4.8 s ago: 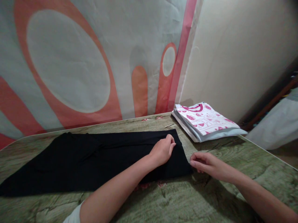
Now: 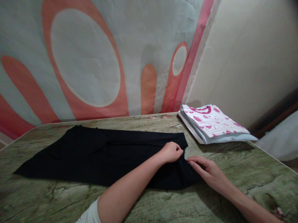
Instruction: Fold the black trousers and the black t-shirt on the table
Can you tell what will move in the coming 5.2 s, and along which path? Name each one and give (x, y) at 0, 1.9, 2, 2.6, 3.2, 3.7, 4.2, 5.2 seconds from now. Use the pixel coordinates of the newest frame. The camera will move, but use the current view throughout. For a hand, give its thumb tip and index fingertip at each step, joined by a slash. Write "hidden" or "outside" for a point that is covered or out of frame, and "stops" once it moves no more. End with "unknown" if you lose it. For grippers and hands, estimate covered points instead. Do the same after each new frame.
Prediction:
black t-shirt: (121, 156) (131, 161) (126, 162) (122, 157) (121, 156) (125, 157) (125, 154) (133, 157)
left hand: (183, 152)/(183, 157) (68, 139)/(64, 144) (67, 137)/(64, 142) (65, 136)/(60, 136) (71, 133)/(65, 135) (78, 128)/(72, 127) (75, 129)/(71, 128) (71, 132)/(73, 130)

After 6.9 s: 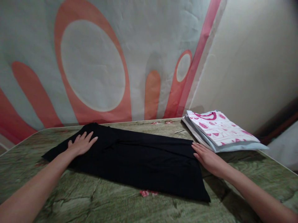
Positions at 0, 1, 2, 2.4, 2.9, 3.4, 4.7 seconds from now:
left hand: (96, 138)/(91, 132) (196, 183)/(194, 165) (207, 214)/(219, 214) outside outside outside/(202, 222) (191, 155)/(197, 152)
right hand: (195, 155)/(191, 147) (202, 163)/(202, 165) (199, 166)/(198, 165) (195, 164)/(200, 168) (199, 166)/(203, 166) (222, 218)/(210, 214) (202, 191)/(209, 193)

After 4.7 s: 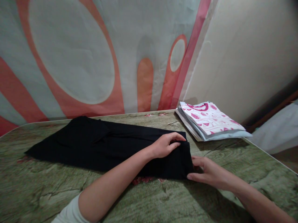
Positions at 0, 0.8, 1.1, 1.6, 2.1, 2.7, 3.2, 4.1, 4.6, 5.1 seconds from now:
left hand: (180, 145)/(186, 142) (134, 157)/(133, 153) (134, 157)/(132, 155) (112, 162)/(114, 155) (115, 159)/(114, 157) (119, 152)/(117, 149) (144, 173)/(152, 162) (146, 186)/(153, 162) (134, 170)/(137, 152) (62, 153)/(58, 145)
right hand: (188, 177)/(195, 178) (190, 174)/(196, 171) (205, 199)/(204, 193) (187, 170)/(184, 167) (189, 168)/(188, 169) (189, 158)/(188, 157) (187, 164)/(183, 152) (195, 176)/(186, 159) (174, 183)/(164, 163) (182, 173)/(173, 155)

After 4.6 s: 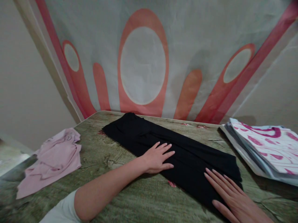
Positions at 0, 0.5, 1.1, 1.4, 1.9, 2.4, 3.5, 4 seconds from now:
left hand: (174, 168)/(176, 154) (121, 134)/(119, 128) (112, 133)/(109, 134) (111, 131)/(111, 131) (110, 133)/(106, 136) (110, 134)/(109, 134) (184, 157)/(182, 151) (190, 152)/(190, 153)
right hand: (215, 203)/(205, 176) (224, 199)/(215, 173) (223, 183)/(212, 161) (190, 173)/(182, 153) (185, 175)/(176, 157) unknown

